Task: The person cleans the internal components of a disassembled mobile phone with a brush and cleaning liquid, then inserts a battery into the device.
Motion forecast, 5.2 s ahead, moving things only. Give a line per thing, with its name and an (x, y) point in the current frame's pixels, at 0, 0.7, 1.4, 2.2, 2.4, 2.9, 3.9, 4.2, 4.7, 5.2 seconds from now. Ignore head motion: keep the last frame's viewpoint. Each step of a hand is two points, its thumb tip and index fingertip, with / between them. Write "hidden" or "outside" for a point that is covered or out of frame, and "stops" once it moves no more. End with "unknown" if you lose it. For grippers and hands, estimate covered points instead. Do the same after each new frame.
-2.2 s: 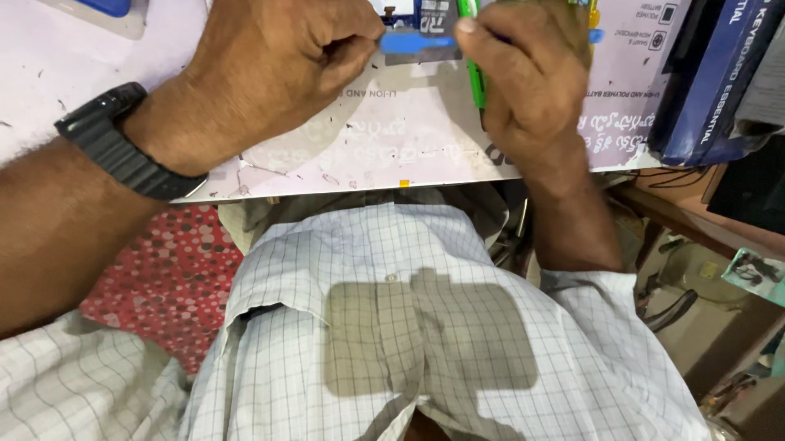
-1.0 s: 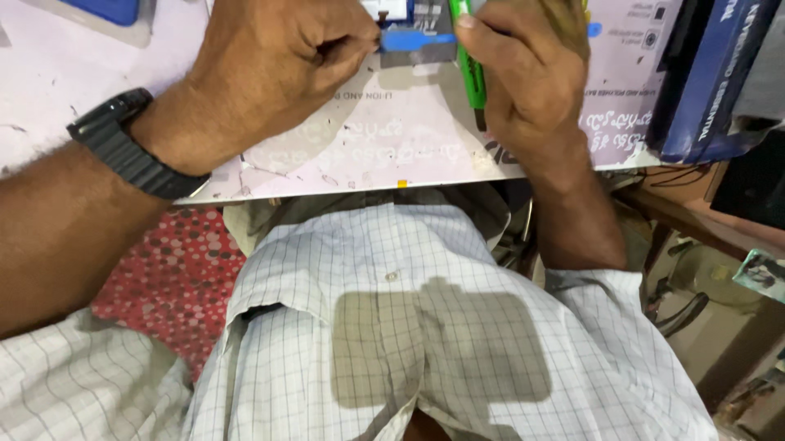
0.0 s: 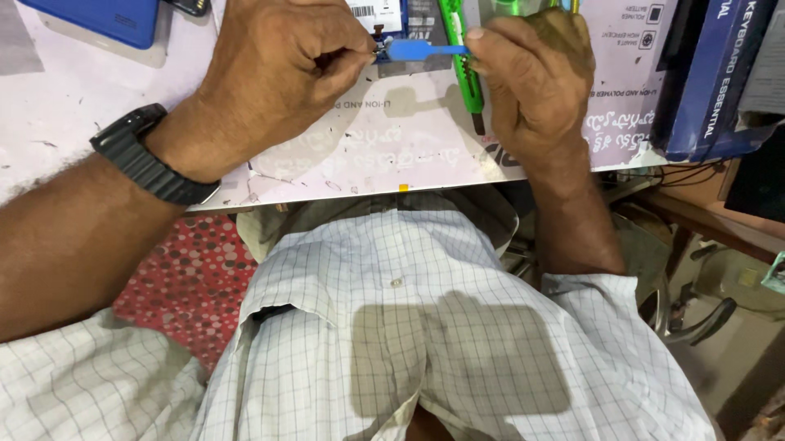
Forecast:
blue toothbrush: (455, 50) (443, 57) (439, 48) (443, 48) (438, 47) (436, 51) (440, 49) (448, 48) (434, 51) (433, 49)
right hand: (474, 59)/(477, 38) (476, 53)/(457, 41) (480, 45)/(458, 36) (478, 46)/(461, 39) (482, 51)/(461, 42) (472, 51)/(457, 44) (476, 46)/(455, 37) (478, 41)/(464, 32) (477, 49)/(460, 39) (475, 49)/(459, 45)

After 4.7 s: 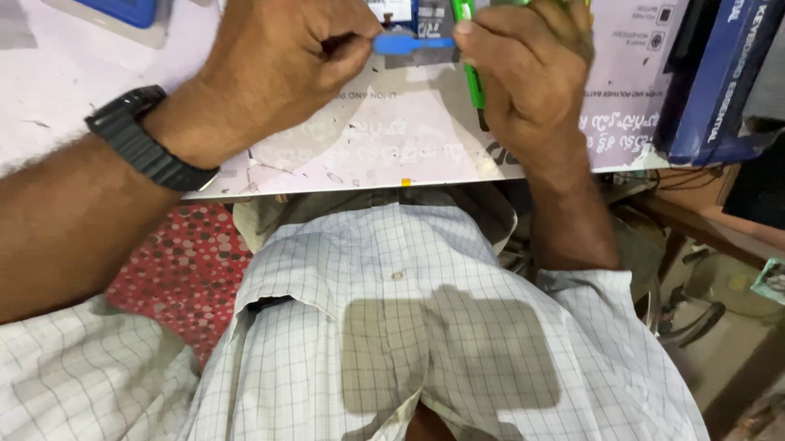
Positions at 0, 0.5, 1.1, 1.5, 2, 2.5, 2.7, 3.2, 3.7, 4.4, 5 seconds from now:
blue toothbrush: (439, 43) (438, 41) (450, 48) (488, 33) (451, 45) (443, 42) (444, 49) (444, 41) stops
left hand: (359, 35)/(363, 47) (367, 37)/(364, 47) (368, 32)/(363, 50) (377, 36)/(365, 51) (377, 39)/(367, 57) (368, 36)/(358, 55) stops
right hand: (483, 42)/(466, 31) (480, 42)/(465, 38) (479, 38)/(465, 33) (502, 35)/(510, 23) (478, 40)/(470, 33) (491, 42)/(473, 34) (485, 39)/(469, 34) (485, 47)/(472, 39) (490, 45)/(472, 38) (485, 40)/(470, 35) (490, 40)/(467, 30)

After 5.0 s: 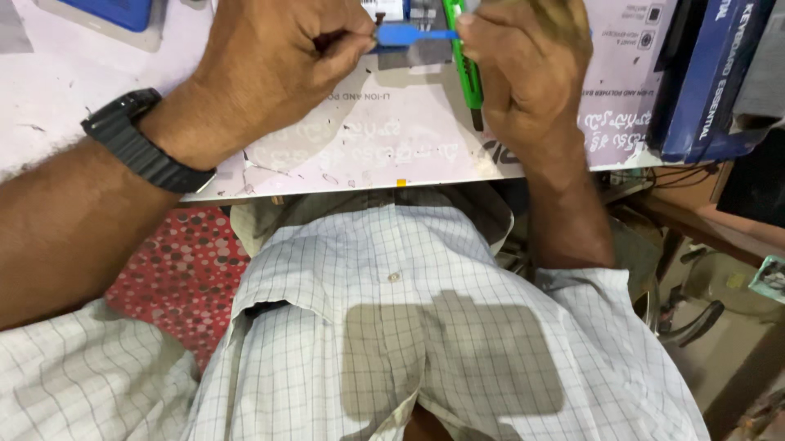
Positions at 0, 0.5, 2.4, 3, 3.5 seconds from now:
blue toothbrush: (443, 34) (449, 42) outside outside outside
left hand: (365, 34)/(360, 48) (367, 32)/(365, 47) outside outside outside
right hand: (486, 39)/(463, 29) (488, 35)/(467, 28) (583, 26)/(635, 9) outside outside

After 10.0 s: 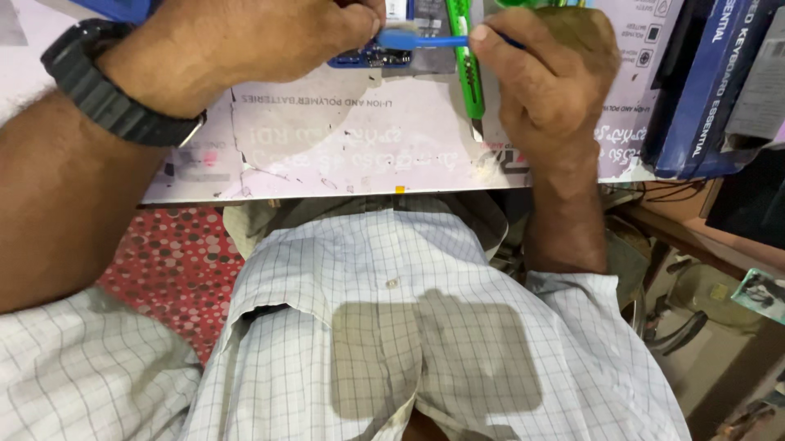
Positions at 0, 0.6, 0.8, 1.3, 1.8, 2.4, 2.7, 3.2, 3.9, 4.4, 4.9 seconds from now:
blue toothbrush: (451, 42) (431, 39) (436, 36) (440, 29) (439, 38) (445, 35) (452, 35) (444, 35) (445, 31) (440, 30) (445, 20)
left hand: (379, 15)/(359, 15) (357, 14)/(365, 17) (372, 13)/(373, 14) (366, 11)/(370, 11) (368, 18)/(372, 18) (368, 12)/(371, 16) (360, 20)/(367, 20) (372, 12)/(376, 13) (372, 16)/(374, 17) (371, 8)/(375, 9) (368, 7)/(373, 10)
right hand: (495, 30)/(471, 26) (473, 32)/(463, 27) (480, 36)/(468, 25) (478, 40)/(469, 29) (482, 40)/(471, 30) (490, 29)/(468, 28) (492, 25)/(472, 26) (490, 34)/(479, 26) (482, 43)/(478, 28) (473, 35)/(473, 28) (494, 20)/(471, 22)

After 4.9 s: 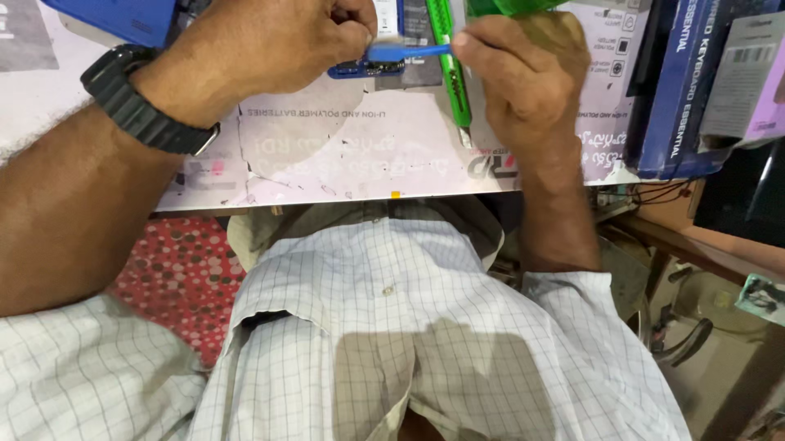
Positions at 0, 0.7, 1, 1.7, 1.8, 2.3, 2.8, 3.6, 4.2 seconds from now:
blue toothbrush: (434, 50) (441, 47) (435, 46) (430, 45) (438, 33) (435, 43) stops
left hand: (364, 40)/(369, 42) (364, 33)/(367, 36) (365, 33)/(374, 29) (360, 28)/(370, 27) (361, 29)/(368, 28) (362, 27)/(369, 27) (359, 30)/(368, 29) (360, 28)/(367, 28) (358, 23)/(367, 25)
right hand: (480, 48)/(458, 51) (486, 44)/(465, 44) (478, 47)/(464, 42) stops

